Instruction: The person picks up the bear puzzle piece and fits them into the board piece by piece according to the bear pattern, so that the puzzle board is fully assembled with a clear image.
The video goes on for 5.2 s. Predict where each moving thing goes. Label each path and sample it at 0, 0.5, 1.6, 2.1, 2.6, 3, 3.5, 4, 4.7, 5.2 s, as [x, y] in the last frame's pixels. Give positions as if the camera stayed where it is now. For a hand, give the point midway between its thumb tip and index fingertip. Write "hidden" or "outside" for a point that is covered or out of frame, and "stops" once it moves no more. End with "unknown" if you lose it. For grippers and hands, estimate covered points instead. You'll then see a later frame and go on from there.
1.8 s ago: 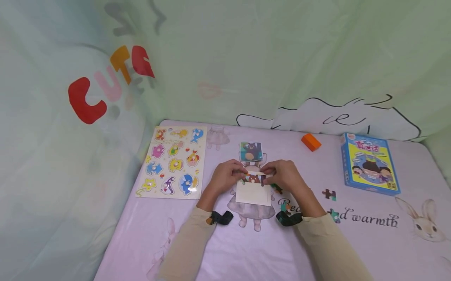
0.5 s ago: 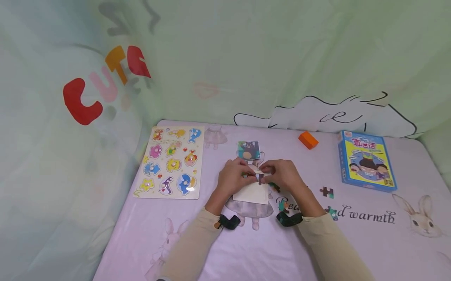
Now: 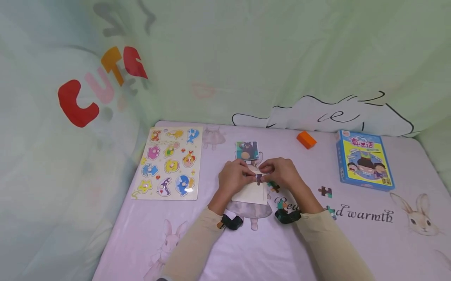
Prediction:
green jigsaw edge piece: [273, 186] [273, 186] [273, 184] [276, 183] [256, 179] [248, 179] [241, 181] stops
left hand: [265, 176] [253, 172] [249, 173] stops
right hand: [270, 173] [270, 173] [283, 186] [282, 185] [265, 177] [256, 182] [252, 183] [253, 184] [255, 183] [257, 179]

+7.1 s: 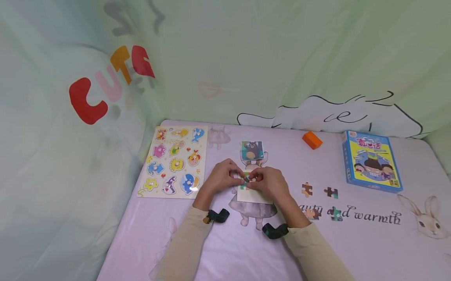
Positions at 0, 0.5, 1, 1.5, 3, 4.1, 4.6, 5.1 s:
orange-brown jigsaw center piece: [307, 189] [307, 189] [307, 189] [307, 189] [286, 187] [255, 185] stops
right hand: [259, 182] [265, 179] [299, 176] [314, 186] [295, 179] [269, 181] stops

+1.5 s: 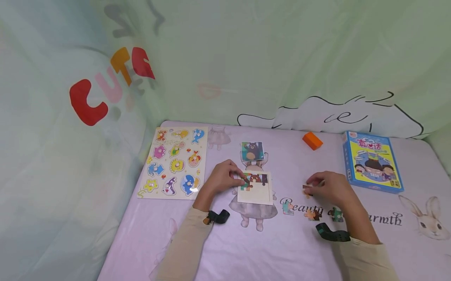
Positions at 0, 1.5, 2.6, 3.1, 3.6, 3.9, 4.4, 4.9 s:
orange-brown jigsaw center piece: [307, 190] [286, 187] [255, 186] stops
right hand: [314, 187] [295, 180] [269, 181] [268, 182] [268, 182] [269, 183] [269, 187] [268, 188]

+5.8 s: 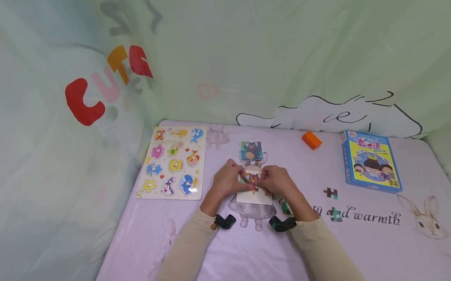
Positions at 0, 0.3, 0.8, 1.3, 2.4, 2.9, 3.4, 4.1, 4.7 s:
dark brown and green jigsaw piece: [330, 193] [330, 193] [330, 193] hidden [331, 192] [325, 188] [301, 182] [267, 185] [262, 185]
right hand: [269, 181] [269, 181] [270, 182] [306, 178] [344, 195] [338, 187] [314, 180] [282, 182] [275, 184]

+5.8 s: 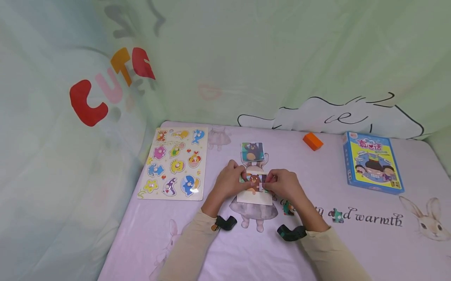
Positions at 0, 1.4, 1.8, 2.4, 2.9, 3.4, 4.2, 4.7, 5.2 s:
teal jigsaw corner piece: [288, 208] [288, 208] [288, 208] [288, 208] [288, 208] [289, 208] [274, 202] [262, 198] [253, 194]
right hand: [275, 185] [276, 186] [276, 187] [289, 192] [296, 205] [297, 207] [283, 198] [272, 194] [265, 191]

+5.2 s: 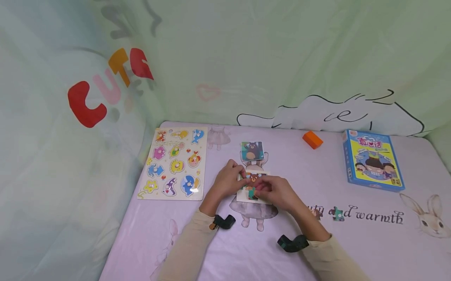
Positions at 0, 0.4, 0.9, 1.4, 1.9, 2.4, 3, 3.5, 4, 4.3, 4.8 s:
teal jigsaw corner piece: [253, 194] [249, 192] [246, 192] stops
right hand: [265, 190] [262, 188] [259, 189] [257, 189] [258, 188] [260, 188] [258, 192] [260, 187] [263, 191] [274, 193] [300, 195]

